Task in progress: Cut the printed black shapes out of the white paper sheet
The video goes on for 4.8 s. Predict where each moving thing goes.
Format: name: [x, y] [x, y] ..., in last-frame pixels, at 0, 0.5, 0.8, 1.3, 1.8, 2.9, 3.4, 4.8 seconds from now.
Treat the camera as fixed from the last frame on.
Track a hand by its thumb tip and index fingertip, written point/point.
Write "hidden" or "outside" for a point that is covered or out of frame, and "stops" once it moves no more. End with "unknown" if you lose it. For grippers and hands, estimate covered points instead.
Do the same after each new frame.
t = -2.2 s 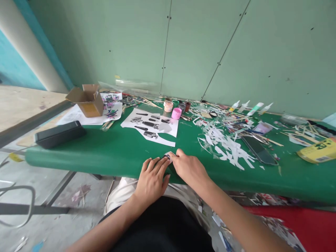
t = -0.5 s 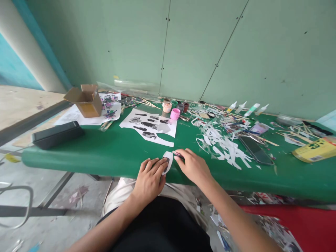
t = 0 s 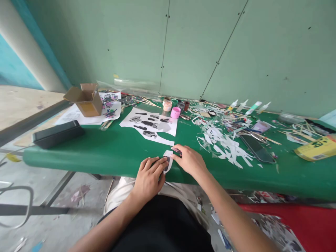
dark craft knife: [177, 150] [173, 146] [175, 146] [172, 157] [172, 156] [172, 159] [177, 150] [168, 158]
curved white paper offcut: [171, 157] [169, 159] [169, 156] [167, 153] hidden [167, 154] [167, 155] [177, 147]
right hand: [172, 154]/[173, 149] [168, 150]/[171, 145] [172, 147]/[171, 145] [174, 158]/[169, 155] [174, 158]/[169, 156] [177, 161]/[174, 159] [172, 155]/[173, 150] [172, 160]/[168, 155]

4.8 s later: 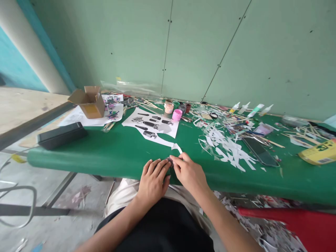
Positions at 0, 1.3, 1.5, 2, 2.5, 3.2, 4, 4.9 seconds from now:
dark craft knife: [171, 160] [190, 139] [192, 136] [204, 147] stops
white paper sheet with black printed shapes: [152, 125] [152, 125] [152, 125] [152, 125] [151, 124] [155, 128] [156, 132] [155, 132]
small black printed cutout: [170, 161] [157, 152] [147, 143] [128, 122] [139, 129] [152, 136] [156, 138] hidden
small dark printed paper piece: hidden hidden hidden hidden hidden hidden [169, 126] [178, 120]
left hand: [168, 174]/[172, 163] [157, 152]/[161, 153] [149, 141]/[151, 142] [135, 120]/[135, 121] [148, 133]/[150, 132] [152, 136]/[154, 137] [157, 138]/[158, 137] [157, 137]/[159, 137]
right hand: [175, 162]/[170, 157] [190, 141]/[188, 138] [192, 137]/[191, 135] [164, 131]/[162, 133] [173, 127]/[170, 126] [179, 130]/[173, 131] [172, 127]/[169, 130] [179, 120]/[179, 119]

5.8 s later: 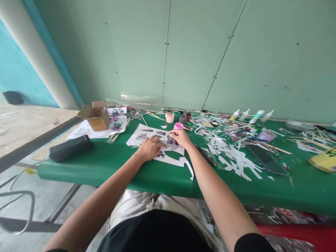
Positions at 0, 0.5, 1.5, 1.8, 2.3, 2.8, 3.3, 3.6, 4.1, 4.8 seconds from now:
left hand: [159, 147]/[166, 146] [159, 147]/[168, 141] [160, 148]/[168, 144] [160, 148]/[167, 143] [160, 148]/[168, 143] [158, 154]/[163, 153] [158, 156]/[163, 153] [159, 155]/[163, 150] [159, 157]/[162, 155] [159, 155]/[161, 151]
right hand: [169, 135]/[167, 134] [169, 136]/[167, 135] [177, 140]/[169, 141] [177, 140]/[169, 141] [175, 141]/[167, 142] [167, 143]/[167, 140] [170, 138]/[168, 140] [171, 139]/[168, 140] [171, 141]/[169, 140] [186, 131]/[181, 129]

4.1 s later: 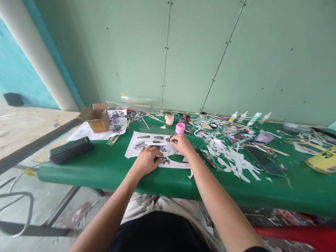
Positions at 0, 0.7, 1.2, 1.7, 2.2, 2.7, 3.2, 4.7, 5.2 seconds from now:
dark craft knife: [206, 158] [206, 158] [201, 151] [193, 162] [208, 155] [204, 156] [152, 154] stops
curved white paper offcut: [191, 171] [191, 171] [191, 171] [191, 166] [203, 159] [201, 162] stops
left hand: [159, 158]/[163, 157] [159, 157]/[162, 153] [158, 156]/[159, 157] [160, 158]/[162, 154] [156, 156]/[163, 153] [148, 153]/[148, 146] [152, 163]/[144, 147] [153, 163]/[145, 147] unknown
right hand: [171, 143]/[169, 142] [186, 133]/[181, 131] [204, 153]/[206, 153] [190, 167]/[193, 164] [208, 160]/[207, 158] [204, 159]/[202, 154] [156, 155]/[153, 155] [158, 155]/[154, 155] [159, 154]/[155, 154]

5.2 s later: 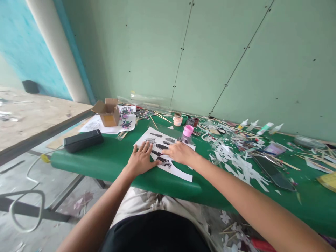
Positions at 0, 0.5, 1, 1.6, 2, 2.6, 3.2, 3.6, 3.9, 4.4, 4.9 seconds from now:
dark craft knife: [162, 153] [162, 153] [165, 154] [169, 156] [175, 159] [175, 171] [184, 180] [197, 169] [196, 145] [194, 134] [184, 139]
white paper sheet with black printed shapes: [164, 150] [164, 150] [164, 150] hidden hidden [166, 148] [166, 147] [167, 141] stops
pointed paper strip with black printed shape: hidden hidden hidden hidden hidden [165, 164] [172, 166] [187, 156] [180, 148] [174, 135] [174, 132]
right hand: [168, 153]/[162, 152] [168, 152]/[163, 152] [169, 155]/[165, 153] [175, 157]/[171, 155] [181, 162]/[177, 159] [175, 179]/[175, 168] [190, 180]/[183, 179] [203, 169]/[196, 167] [197, 142]/[190, 140] [190, 133]/[187, 130] [180, 138]/[177, 137]

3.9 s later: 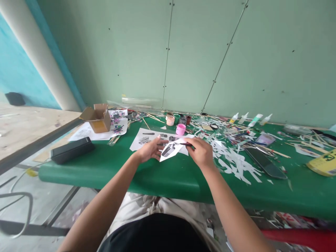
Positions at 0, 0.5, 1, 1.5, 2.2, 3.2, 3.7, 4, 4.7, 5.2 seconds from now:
dark craft knife: [187, 145] [186, 133] [176, 140] [176, 140] [177, 140] [181, 136] [174, 146] [176, 138] [168, 155] [180, 155]
pointed paper strip with black printed shape: [172, 149] [165, 136] [166, 133] [167, 133] [167, 135] [166, 151] [166, 169] [166, 173] [162, 181] [162, 175]
left hand: [163, 137]/[169, 145] [168, 140]/[163, 139] [167, 138]/[165, 142] [168, 139]/[164, 143] [168, 140]/[165, 145] [171, 149]/[166, 150] [166, 140]/[163, 140] [167, 158]/[171, 154] [162, 170]/[170, 166] [162, 168]/[170, 166]
right hand: [187, 142]/[181, 140] [181, 133]/[178, 130] [172, 138]/[169, 138] [172, 138]/[169, 138] [171, 139]/[169, 140] [177, 135]/[177, 139] [169, 147]/[174, 151] [173, 139]/[170, 138] [171, 155]/[169, 157] [181, 156]/[178, 155]

